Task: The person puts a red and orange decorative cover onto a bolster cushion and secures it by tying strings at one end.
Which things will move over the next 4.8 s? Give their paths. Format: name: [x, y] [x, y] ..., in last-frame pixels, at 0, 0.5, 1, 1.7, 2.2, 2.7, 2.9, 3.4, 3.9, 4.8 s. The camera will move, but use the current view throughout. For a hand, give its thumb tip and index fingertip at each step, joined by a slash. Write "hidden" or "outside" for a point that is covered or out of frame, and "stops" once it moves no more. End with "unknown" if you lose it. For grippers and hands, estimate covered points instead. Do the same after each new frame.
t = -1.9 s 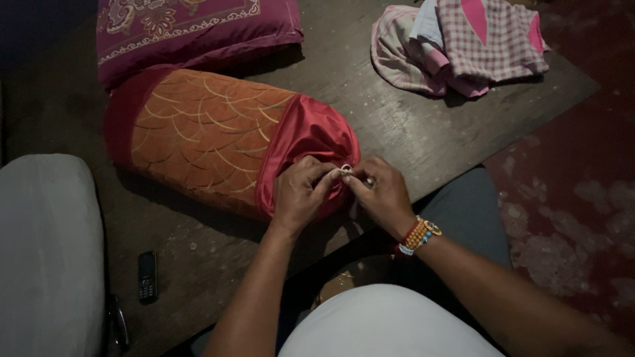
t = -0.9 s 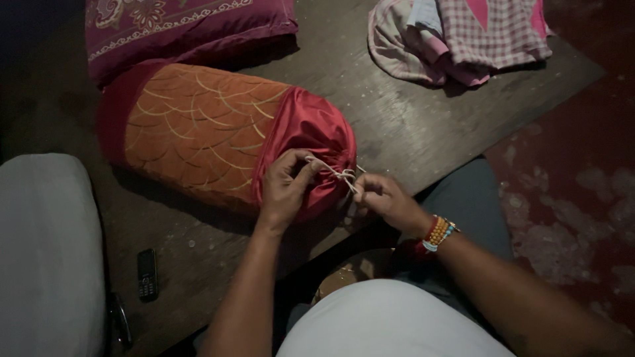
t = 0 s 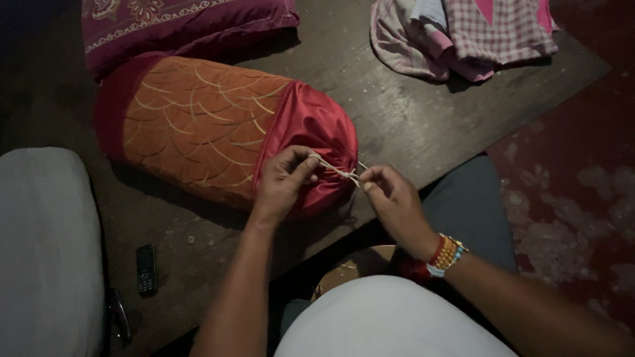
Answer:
left hand: [314, 159]/[318, 158] [313, 155]/[317, 153] [303, 149]/[306, 148] [301, 145]/[306, 147] [300, 140]/[304, 142] [311, 147]/[313, 147] [311, 146]/[313, 147] [311, 146]/[312, 145] [318, 149]/[323, 146] [349, 137]/[349, 138]
right hand: [366, 184]/[362, 182] [348, 215]/[347, 204] [345, 217]/[349, 215] [374, 210]/[372, 199] [374, 206]/[373, 196] [348, 176]/[350, 165] [358, 163]/[358, 161] [363, 185]/[375, 168] [352, 205]/[354, 206] [359, 186]/[361, 196]

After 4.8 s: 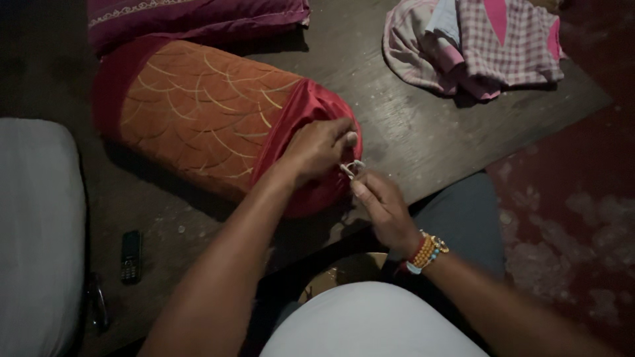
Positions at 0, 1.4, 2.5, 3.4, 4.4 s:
white drawstring of the bolster cover: [351, 169] [349, 165] [338, 145] [347, 159] [352, 158]
left hand: [350, 136]/[349, 137] [319, 198]/[326, 176] [352, 191]/[353, 184] [350, 196]/[350, 188] [353, 167]/[344, 169]
right hand: [357, 185]/[357, 195] [408, 186]/[396, 183] [338, 156]/[341, 144] [351, 132]/[348, 131] [349, 134]/[347, 136]

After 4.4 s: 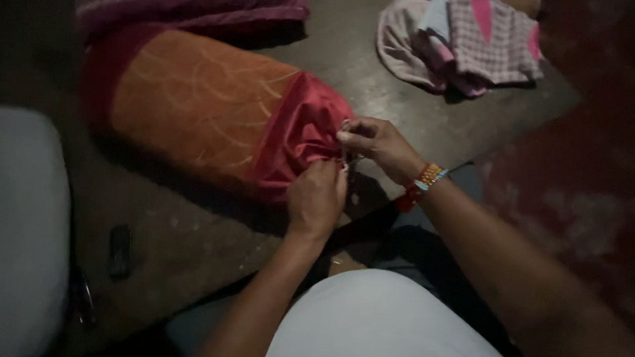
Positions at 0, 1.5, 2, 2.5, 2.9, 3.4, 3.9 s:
left hand: [346, 168]/[337, 169] [348, 205]/[350, 204] [342, 188]/[338, 177] [336, 183]/[335, 175] stops
right hand: [342, 135]/[341, 137] [347, 128]/[348, 131] [348, 125]/[344, 130] [354, 113]/[350, 126] [359, 120]/[369, 135] [352, 125]/[361, 136] [372, 105]/[367, 126]

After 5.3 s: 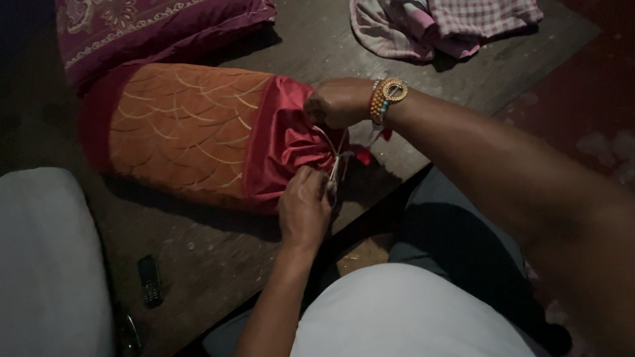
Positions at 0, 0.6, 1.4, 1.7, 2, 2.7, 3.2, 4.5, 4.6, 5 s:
left hand: [326, 186]/[323, 180] [348, 180]/[322, 176] [315, 192]/[318, 185] [306, 185]/[310, 183] [310, 176]/[324, 182] [305, 170]/[319, 180] [281, 178]/[294, 192] [316, 190]/[309, 183] [320, 191]/[311, 174] [310, 188]/[302, 186]
right hand: [325, 118]/[320, 120] [362, 134]/[336, 116] [350, 144]/[341, 142] [358, 156]/[359, 158] [347, 135]/[354, 149] [344, 111]/[351, 120] [342, 99]/[335, 113] [326, 122]/[312, 97] [348, 125]/[314, 111] [347, 159]/[327, 145]

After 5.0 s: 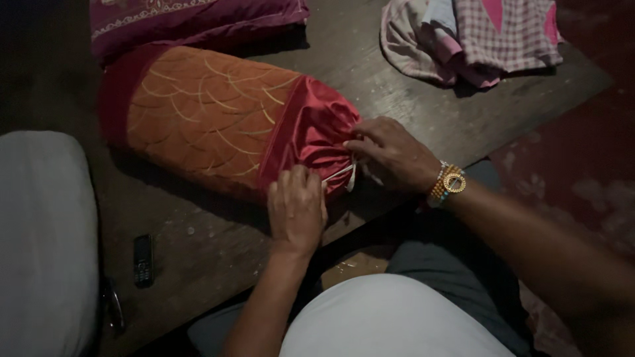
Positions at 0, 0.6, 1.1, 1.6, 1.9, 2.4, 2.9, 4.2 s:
white drawstring of the bolster cover: [351, 167] [350, 162] [351, 167] [346, 160] [332, 153] [339, 155] [334, 160] [356, 145]
left hand: [323, 185]/[315, 181] [329, 188]/[317, 190] [339, 160]/[346, 179] [325, 156]/[335, 178] [311, 152]/[320, 170] [282, 153]/[298, 160] [285, 146]/[297, 166] [343, 163]/[339, 154]
right hand: [363, 162]/[347, 145] [370, 155]/[372, 147] [364, 104]/[362, 128] [327, 89]/[342, 111] [326, 106]/[339, 136] [346, 142]/[347, 116] [339, 151]/[337, 149] [347, 154]/[342, 156]

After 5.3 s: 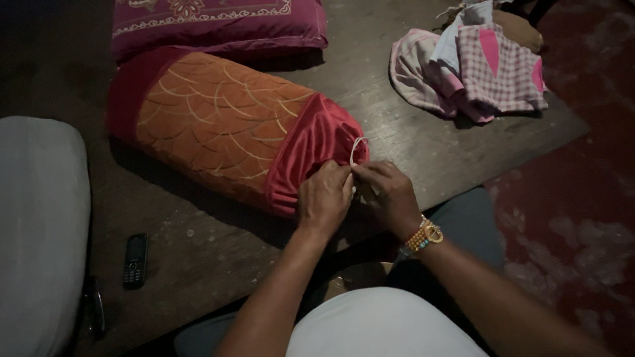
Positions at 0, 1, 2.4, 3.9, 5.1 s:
white drawstring of the bolster cover: [354, 159] [354, 177] [350, 180] [348, 160] [356, 170]
left hand: [352, 176]/[350, 171] [352, 170]/[351, 170] [347, 168]/[348, 169] [357, 156]/[353, 157] [352, 171]/[353, 157]
right hand: [364, 190]/[354, 166] [358, 178]/[355, 178] [356, 177]/[356, 173] [348, 177]/[354, 182] [364, 159]/[360, 159]

